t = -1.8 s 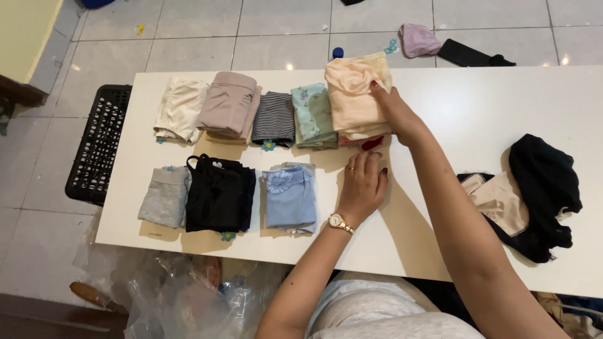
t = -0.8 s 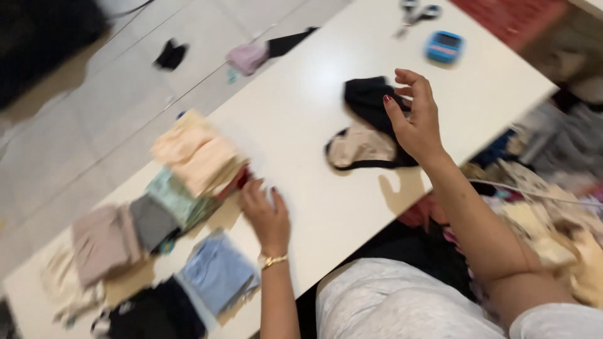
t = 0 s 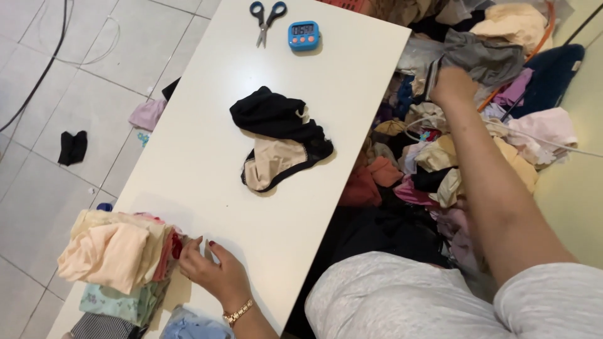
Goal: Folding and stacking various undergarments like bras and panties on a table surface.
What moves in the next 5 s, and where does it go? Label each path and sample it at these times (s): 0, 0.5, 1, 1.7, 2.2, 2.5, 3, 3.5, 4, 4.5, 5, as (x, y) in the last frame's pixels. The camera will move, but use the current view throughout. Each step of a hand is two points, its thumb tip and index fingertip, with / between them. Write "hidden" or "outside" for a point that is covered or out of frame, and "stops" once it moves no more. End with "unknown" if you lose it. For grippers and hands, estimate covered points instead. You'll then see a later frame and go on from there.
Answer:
beige panties with leopard-print panel: hidden (442, 94) (301, 46) (184, 220) (159, 236) (192, 191) (174, 229) (158, 238) (198, 256) (187, 240) (237, 236)
left hand: (211, 247)/(202, 239) (211, 247)/(206, 241) (195, 246)/(193, 235) (111, 311)/(123, 287) (111, 307)/(38, 306) (172, 297)/(175, 262) (63, 338)/(56, 329) outside outside outside (205, 327)/(209, 316)
right hand: (439, 92)/(440, 89) (463, 66)/(470, 57) (316, 2)/outside (187, 143)/(175, 149) (208, 157)/(189, 176) (222, 131)/(206, 113) (251, 118)/(238, 125) (233, 133)/(202, 141) (233, 110)/(232, 105) (293, 175)/(274, 170) (293, 183)/(303, 186)

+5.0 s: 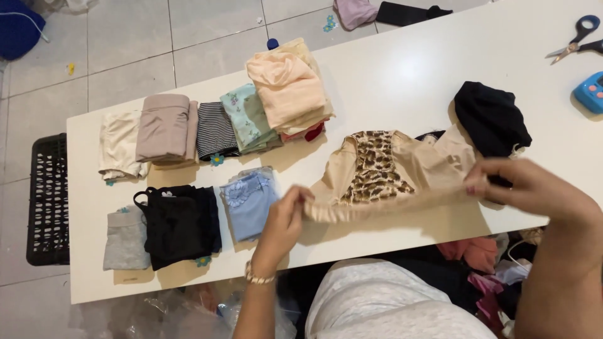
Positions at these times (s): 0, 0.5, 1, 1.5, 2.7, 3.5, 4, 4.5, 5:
beige panties with leopard-print panel: (386, 176) (387, 154) (381, 147) (385, 147) (389, 151) (472, 90) (363, 161) stops
left hand: (299, 204)/(313, 202) (298, 143)/(298, 126) (298, 133)/(295, 122) (300, 134)/(296, 127) (393, 165)/(393, 134) (345, 180)/(320, 138) (312, 193)/(308, 170) (330, 199)/(297, 174) (343, 211)/(309, 174)
right hand: (470, 191)/(471, 200) (460, 105)/(455, 109) (444, 99)/(447, 108) (452, 98)/(452, 109) (403, 165)/(397, 133) (413, 149)/(405, 113) (353, 206)/(327, 171) (354, 229)/(324, 189) (385, 204)/(366, 184)

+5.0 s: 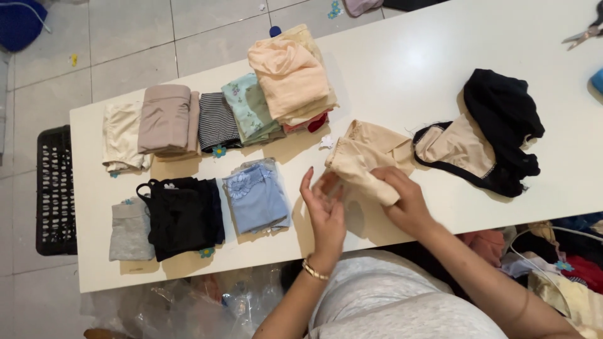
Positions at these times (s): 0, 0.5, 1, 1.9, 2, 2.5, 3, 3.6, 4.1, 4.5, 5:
beige panties with leopard-print panel: (367, 158) (375, 163) (379, 158) (382, 153) (384, 150) (282, 45) (294, 71) stops
left hand: (345, 206)/(310, 169) (346, 164)/(346, 164) (353, 143)/(349, 139) (367, 151)/(356, 147) (366, 146)/(354, 143) (266, 78)/(257, 68) (283, 75)/(262, 83) (288, 75)/(258, 60) (283, 79)/(259, 54) (292, 81)/(283, 49) (299, 78)/(288, 50)
right hand: (387, 198)/(369, 179) (399, 169)/(393, 145) (394, 145)/(408, 128) (393, 151)/(396, 118) (400, 146)/(406, 113) (396, 149)/(408, 125) (388, 154)/(397, 129) (385, 159)/(390, 135) (349, 111)/(349, 83) (285, 79)/(286, 52) (310, 79)/(311, 48)

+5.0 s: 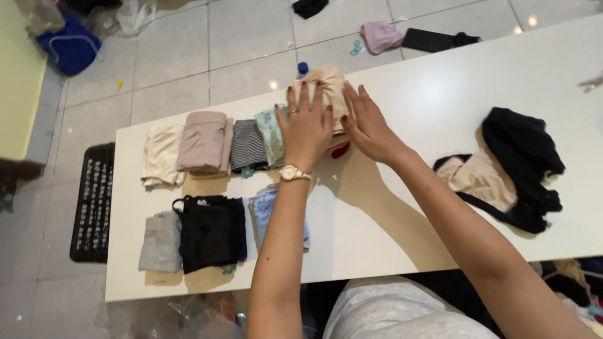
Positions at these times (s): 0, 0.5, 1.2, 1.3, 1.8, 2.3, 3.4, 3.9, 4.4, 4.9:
black scalloped panties with flower tag: hidden hidden hidden hidden hidden hidden (506, 225) (384, 131) (412, 169) (425, 163)
left hand: (329, 111)/(320, 86) (420, 147)/(416, 113) (431, 180)/(434, 154) (427, 182)/(427, 149) (427, 186)/(424, 162) (422, 184)/(427, 168) (522, 186)/(539, 144) (385, 112)/(381, 107) (387, 125)/(388, 112) (403, 221)/(435, 208)
right hand: (341, 113)/(342, 85) (556, 170)/(564, 153) outside outside outside outside (553, 187)/(545, 185) (494, 145)/(492, 144) (453, 138)/(449, 138) (491, 208)/(470, 179)

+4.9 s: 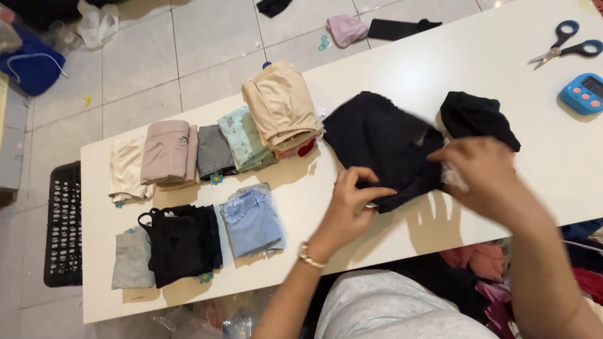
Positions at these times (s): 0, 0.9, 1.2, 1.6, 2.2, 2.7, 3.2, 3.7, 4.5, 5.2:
black scalloped panties with flower tag: (384, 146) (400, 178) (394, 158) (376, 155) (361, 193) (362, 197) (361, 192) (360, 192) (360, 173) (356, 167)
black panties with beige lining: (476, 122) (476, 122) (476, 122) (476, 122) (476, 122) (492, 128) (524, 124) stops
left hand: (366, 205)/(394, 189) (325, 191)/(339, 173) (301, 169)/(293, 162) (274, 200)/(264, 201) (296, 242)/(304, 229) (300, 246)/(307, 235) (300, 242)/(305, 233) (290, 226)/(294, 217) (316, 183)/(313, 173) (317, 189)/(324, 182)
right hand: (451, 184)/(429, 158) (454, 202)/(455, 187) (483, 137)/(487, 124) (493, 144)/(487, 136) (443, 222)/(429, 216) (470, 169)/(467, 133) (396, 242)/(392, 212) (442, 211)/(427, 191) (402, 154)/(401, 134) (398, 172)/(395, 162)

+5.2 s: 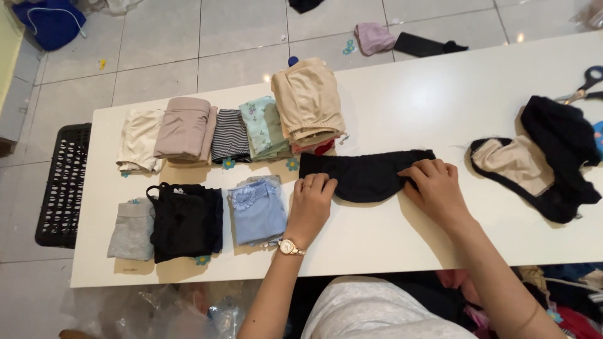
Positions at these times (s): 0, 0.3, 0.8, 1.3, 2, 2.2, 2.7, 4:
black scalloped panties with flower tag: (367, 174) (371, 177) (391, 177) (380, 176) (381, 176) (383, 173) (392, 171) (421, 169)
left hand: (326, 190)/(335, 184) (321, 189)/(335, 182) (329, 169)/(330, 159) (326, 180)/(313, 167) (325, 174)/(312, 163) (324, 173)/(310, 159) (322, 167)/(317, 168) (434, 143)/(435, 140)
right hand: (407, 186)/(406, 176) (422, 178)/(409, 166) (445, 149)/(439, 139) (405, 180)/(400, 169) (412, 160)/(414, 157) (435, 146)/(444, 130) (325, 222)/(326, 201) (445, 180)/(450, 171)

